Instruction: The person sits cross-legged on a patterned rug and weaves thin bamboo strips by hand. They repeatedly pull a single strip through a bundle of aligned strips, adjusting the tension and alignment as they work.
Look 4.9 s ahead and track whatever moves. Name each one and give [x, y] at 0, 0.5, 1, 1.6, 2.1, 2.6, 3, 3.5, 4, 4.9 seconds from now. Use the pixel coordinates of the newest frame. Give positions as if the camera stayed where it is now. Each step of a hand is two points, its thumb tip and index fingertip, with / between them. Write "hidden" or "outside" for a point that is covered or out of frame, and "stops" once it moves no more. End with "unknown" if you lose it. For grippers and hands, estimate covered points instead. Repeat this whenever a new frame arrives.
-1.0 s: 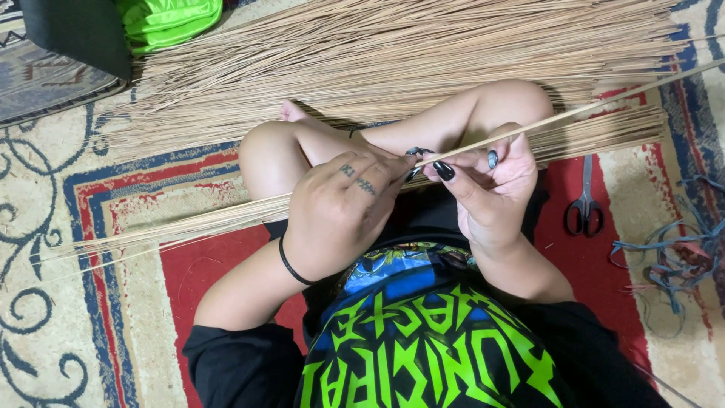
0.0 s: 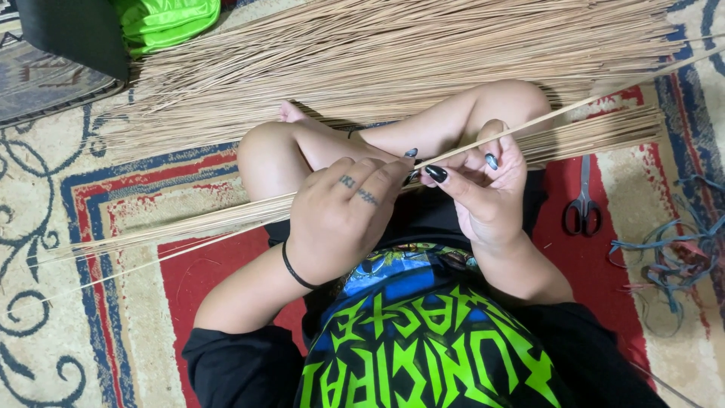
long thin bamboo strip: [436, 159] [440, 154] [428, 130] [429, 150] [430, 159] [404, 151] [419, 171] [413, 164] [421, 167] [425, 149]
left hand: [398, 178]/[405, 165] [406, 178]/[424, 156] [391, 145]/[402, 132] [394, 160]/[396, 153] [400, 165]/[401, 160] [399, 192]/[399, 156] [393, 175]/[392, 159] [380, 169]/[380, 161] [382, 168]/[376, 151] [361, 159]/[372, 134]
right hand: [439, 173]/[485, 162] [444, 178]/[474, 151] [719, 248]/outside [511, 137]/[527, 130] [497, 145]/[504, 139] [499, 137]/[512, 130] [482, 154]/[500, 151] [468, 158]/[487, 146] [472, 158]/[493, 152] [496, 140]/[510, 138]

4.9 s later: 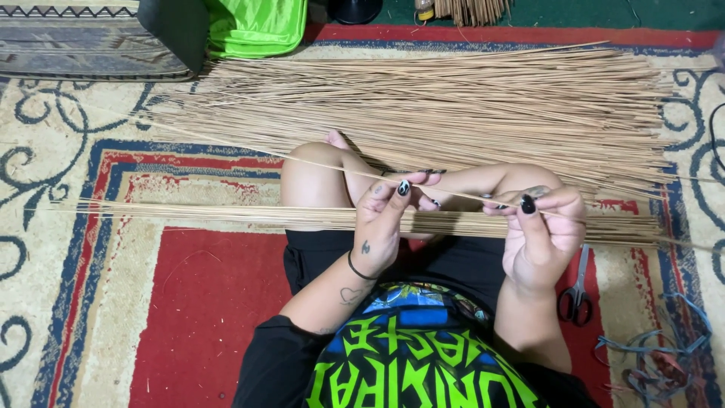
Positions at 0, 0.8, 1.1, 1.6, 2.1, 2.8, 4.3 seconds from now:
long thin bamboo strip: [464, 195] [475, 199] [478, 208] [490, 224] [501, 213] [535, 203] [591, 226]
left hand: [409, 187]/[423, 171] [424, 208]/[439, 185] [418, 205]/[423, 199] [428, 210]/[431, 205] [425, 208]/[419, 204] [394, 200]/[400, 193] [350, 193]/[370, 193]
right hand: [526, 203]/[537, 205] [523, 209]/[539, 209] [529, 212]/[546, 204] [494, 223]/[518, 222] [501, 210]/[518, 207] [544, 200]/[563, 203] [510, 211]/[522, 210]

